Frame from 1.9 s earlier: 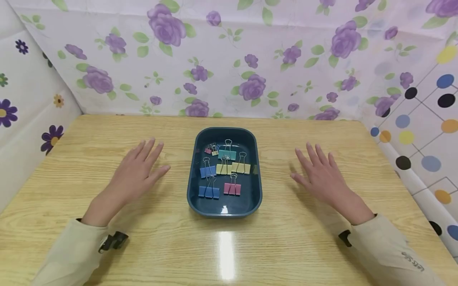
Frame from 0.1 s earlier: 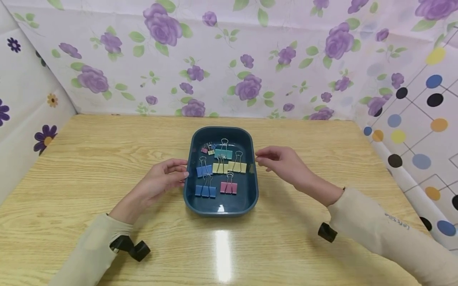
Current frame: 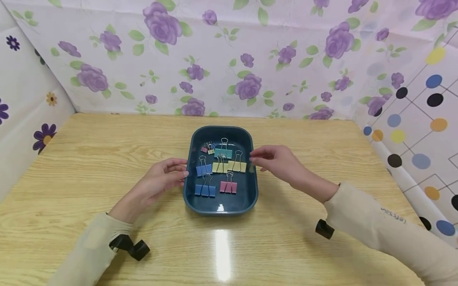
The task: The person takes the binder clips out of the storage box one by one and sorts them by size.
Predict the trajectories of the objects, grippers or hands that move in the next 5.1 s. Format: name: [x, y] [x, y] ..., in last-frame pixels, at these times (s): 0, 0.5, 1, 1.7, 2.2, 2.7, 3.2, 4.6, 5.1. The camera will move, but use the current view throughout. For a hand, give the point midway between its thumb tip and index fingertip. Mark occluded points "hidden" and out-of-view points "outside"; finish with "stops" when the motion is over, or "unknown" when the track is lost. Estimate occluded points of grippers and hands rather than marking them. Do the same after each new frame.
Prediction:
medium pink binder clip: [228, 187] [228, 187] [228, 187] [225, 188] [225, 186] [227, 176] [236, 160] [262, 141] [266, 146]
right hand: [248, 158] [227, 163] [224, 169] [219, 174] [218, 172] [219, 161] [230, 145] [256, 129] [260, 133]

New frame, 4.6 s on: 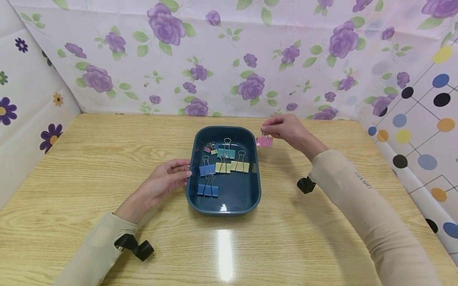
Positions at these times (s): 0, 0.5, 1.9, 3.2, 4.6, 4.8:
medium pink binder clip: [265, 141] [269, 146] [270, 156] stops
right hand: [259, 129] [264, 133] [264, 143] [258, 130] [223, 151] [220, 153]

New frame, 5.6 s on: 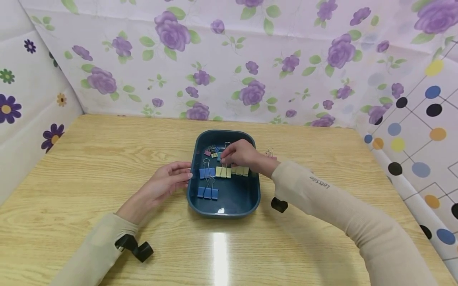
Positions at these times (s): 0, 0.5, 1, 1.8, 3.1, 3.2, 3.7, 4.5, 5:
medium yellow binder clip: [223, 172] [225, 165] [240, 144] [272, 139] [294, 161] stops
right hand: [219, 160] [219, 151] [235, 130] [265, 126] [288, 147] [288, 148] [288, 149] [294, 136] [273, 132]

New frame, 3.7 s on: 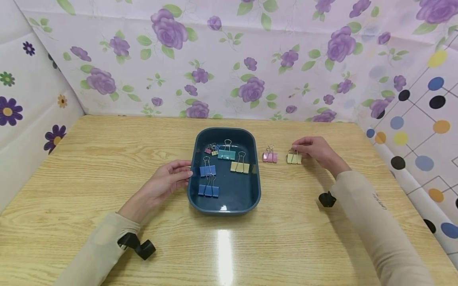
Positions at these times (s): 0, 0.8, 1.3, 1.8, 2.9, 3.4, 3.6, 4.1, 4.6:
right hand: [289, 146] [294, 132] [273, 128] [248, 133] [213, 133] [205, 147] [203, 151] [202, 157] [203, 156]

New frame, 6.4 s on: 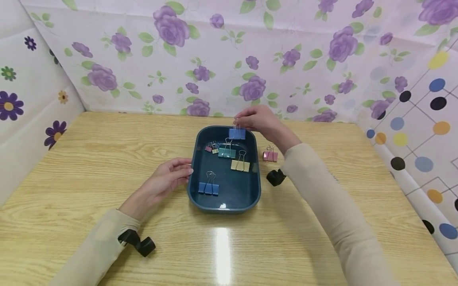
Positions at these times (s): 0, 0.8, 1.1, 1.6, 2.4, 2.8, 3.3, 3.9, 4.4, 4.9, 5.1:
medium blue binder clip: [237, 133] [287, 136] [302, 141] [317, 151] [317, 159] stops
right hand: [234, 121] [283, 124] [297, 129] [312, 138] [312, 147] [313, 146] [314, 140] [292, 128] [258, 136] [230, 149] [222, 158]

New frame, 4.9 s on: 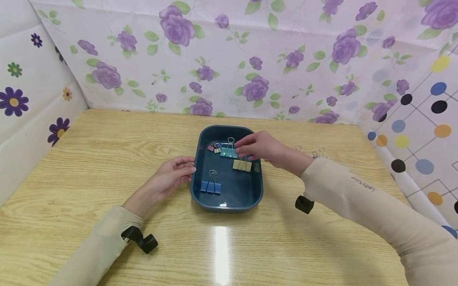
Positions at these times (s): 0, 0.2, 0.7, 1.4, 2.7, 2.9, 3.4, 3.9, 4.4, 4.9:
large blue binder clip: [211, 188] [211, 188] [211, 188] [211, 188] [218, 173] [222, 167] [243, 153] [262, 153] [274, 160] [278, 173]
right hand: [233, 149] [225, 157] [212, 167] [206, 173] [212, 158] [216, 151] [238, 135] [257, 136] [269, 144] [273, 157]

